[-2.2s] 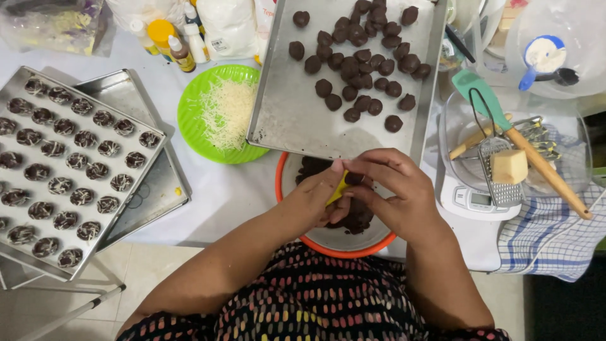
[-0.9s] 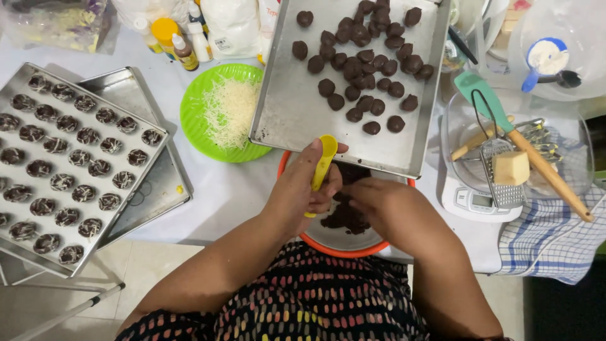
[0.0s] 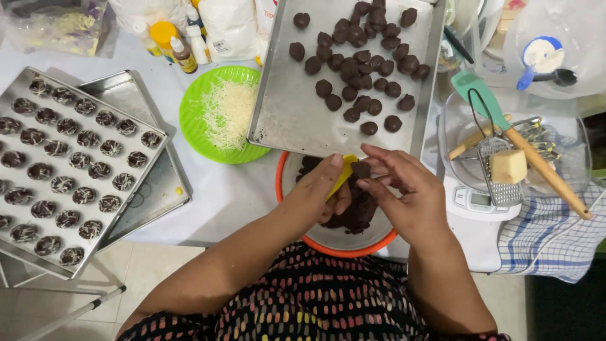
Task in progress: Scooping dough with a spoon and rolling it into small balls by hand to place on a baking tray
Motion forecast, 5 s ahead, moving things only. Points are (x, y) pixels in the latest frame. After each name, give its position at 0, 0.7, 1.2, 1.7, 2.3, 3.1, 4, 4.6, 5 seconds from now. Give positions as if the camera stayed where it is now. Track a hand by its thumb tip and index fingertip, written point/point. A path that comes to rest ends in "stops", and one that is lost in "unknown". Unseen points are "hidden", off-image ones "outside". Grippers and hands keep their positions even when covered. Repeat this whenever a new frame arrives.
yellow measuring spoon: (341, 177) (330, 176) (330, 177) (327, 179) (328, 185) (318, 168) (321, 167) (336, 148) (345, 132)
chocolate dough ball: (361, 170) (342, 152) (338, 157) (340, 153) (339, 160) (326, 145) (329, 144) (348, 123) (359, 102)
left hand: (343, 151)/(358, 194) (327, 145)/(349, 156) (329, 147)/(349, 150) (323, 143)/(352, 164) (330, 149)/(347, 185) (313, 137)/(350, 148) (318, 135)/(349, 149) (339, 115)/(360, 120) (349, 93)/(371, 101)
right hand: (364, 182)/(368, 153) (338, 178)/(333, 152) (339, 180)/(338, 148) (345, 186)/(333, 149) (341, 187)/(342, 142) (355, 177)/(356, 165) (353, 197)/(345, 187) (358, 118)/(354, 119) (375, 101)/(373, 93)

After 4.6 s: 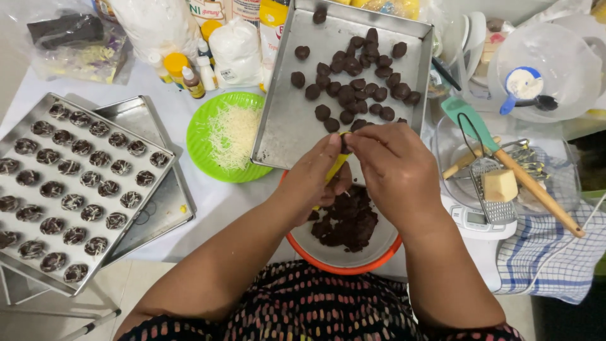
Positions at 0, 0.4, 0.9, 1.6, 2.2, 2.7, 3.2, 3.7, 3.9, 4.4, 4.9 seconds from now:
yellow measuring spoon: (335, 167) (343, 151) (354, 130) (365, 109) (355, 134) (361, 136) (367, 137) (363, 131) (356, 122) (354, 125) (356, 127)
chocolate dough ball: (346, 143) (355, 125) (369, 107) (375, 111) (368, 112) (371, 111) (374, 111) (377, 110) (367, 101) (368, 104) (380, 119)
left hand: (337, 136)/(357, 141) (346, 117)/(367, 124) (366, 100)/(381, 115) (376, 104)/(386, 125) (367, 90)/(367, 128) (377, 100)/(382, 128) (381, 104)/(392, 130) (374, 95)/(381, 125) (364, 87)/(383, 109) (362, 80)/(385, 101) (376, 100)/(380, 139)
right hand: (354, 138)/(351, 140) (370, 124)/(367, 116) (404, 119)/(387, 107) (406, 101)/(396, 84) (377, 121)/(378, 107) (382, 120)/(381, 116) (383, 122)/(386, 96) (388, 119)/(383, 96) (414, 96)/(409, 87) (399, 112)/(398, 93) (367, 130)/(377, 115)

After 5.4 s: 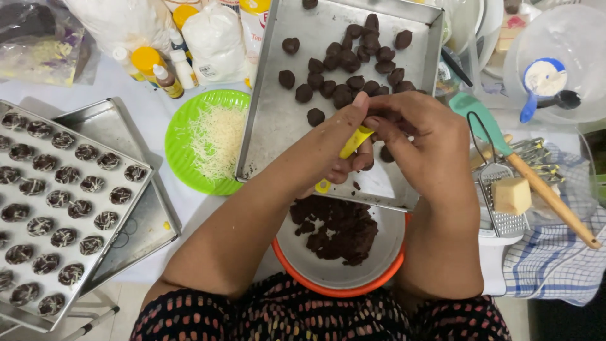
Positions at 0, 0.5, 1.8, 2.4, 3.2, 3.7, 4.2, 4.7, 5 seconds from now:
yellow measuring spoon: (352, 144) hidden (318, 120) (307, 136) (316, 152) (311, 167) (306, 171) (311, 177) (326, 188)
left hand: (366, 96)/(390, 123) (372, 111)/(372, 142) (320, 69)/(351, 71) (309, 95)/(330, 102) (320, 115)/(340, 115) (317, 132)/(335, 130) (312, 137)/(330, 134) (317, 145)/(335, 146) (333, 173)/(348, 170)
right hand: (370, 119)/(368, 106) (374, 126)/(370, 118) (370, 174)/(358, 168) (361, 185)/(360, 178) (307, 223)/(298, 196) (311, 211)/(309, 214) (316, 218)/(321, 224) (333, 244)/(323, 227) (341, 242)/(338, 218)

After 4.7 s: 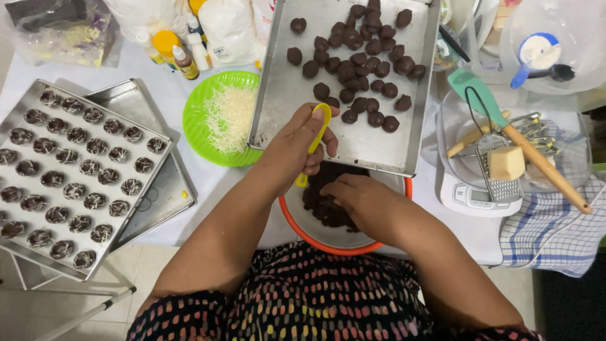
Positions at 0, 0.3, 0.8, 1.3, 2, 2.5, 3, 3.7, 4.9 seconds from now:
yellow measuring spoon: (315, 140) (329, 152) (333, 150) (343, 157) (339, 162) (335, 186) (326, 180) (330, 168) (322, 169)
chocolate dough ball: hidden hidden hidden (368, 174) (359, 170) (353, 167) (343, 158) (339, 147) (335, 150)
left hand: (320, 109)/(338, 113) (335, 136)/(350, 137) (334, 140)/(346, 141) (341, 151)/(353, 153) (344, 164)/(356, 167) (346, 159)/(361, 161) (334, 149)/(352, 154) (335, 141)/(352, 144) (320, 128)/(351, 157)
right hand: (335, 206)/(326, 192) (343, 204)/(340, 183) (357, 187)/(356, 156) (362, 174)/(365, 158) (354, 169)/(352, 160) (354, 179)/(357, 153) (348, 173)/(354, 146) (338, 170)/(341, 138) (366, 171)/(346, 131)

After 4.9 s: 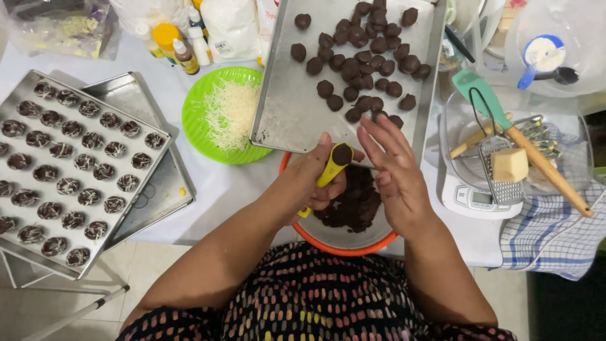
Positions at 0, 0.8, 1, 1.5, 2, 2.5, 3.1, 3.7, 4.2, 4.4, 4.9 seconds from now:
yellow measuring spoon: (329, 172) (339, 192) (332, 190) (329, 187) (331, 186) (327, 182) (319, 165) (329, 162) (342, 177) (344, 171) (333, 174)
chocolate dough ball: (342, 153) (357, 176) (351, 175) (351, 172) (374, 150) outside stops
chocolate dough ball: hidden hidden hidden hidden hidden hidden hidden (371, 163) (361, 160) (357, 159) (346, 155)
left hand: (328, 131)/(358, 161) (350, 164)/(354, 194) (346, 156)/(354, 188) (344, 149)/(355, 182) (341, 158)/(352, 184) (333, 153)/(353, 176) (319, 132)/(342, 147) (328, 138)/(347, 144) (346, 147)/(365, 160) (346, 150)/(361, 164) (338, 134)/(355, 179)
right hand: (375, 175)/(354, 135) (350, 181)/(350, 165) (347, 177)/(345, 164) (347, 175)/(343, 160) (372, 158)/(368, 133) (379, 127)/(377, 109) (337, 196)/(334, 187) (365, 186)/(372, 146) (352, 160)/(352, 147) (353, 157)/(354, 145) (362, 158)/(364, 137)

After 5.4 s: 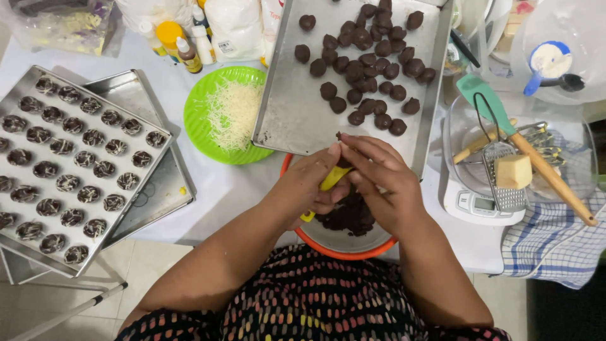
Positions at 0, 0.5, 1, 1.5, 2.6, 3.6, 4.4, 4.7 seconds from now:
yellow measuring spoon: (331, 179) (333, 174) (336, 179) (339, 182) (347, 188) (339, 184) (315, 165) (318, 166)
chocolate dough ball: (344, 159) (346, 151) (348, 157) (353, 165) (362, 172) (359, 166) (319, 29) (319, 29)
left hand: (337, 144)/(354, 162) (337, 140)/(357, 156) (343, 146)/(362, 149) (335, 149)/(364, 171) (355, 167)/(375, 175) (341, 151)/(362, 177) (313, 136)/(339, 134) (321, 137)/(343, 134)
right hand: (351, 168)/(345, 146) (373, 175)/(358, 140) (351, 179)/(357, 144) (360, 163)/(359, 154) (361, 182)/(374, 155) (366, 168)/(365, 153) (357, 180)/(349, 175) (342, 216)/(320, 190)

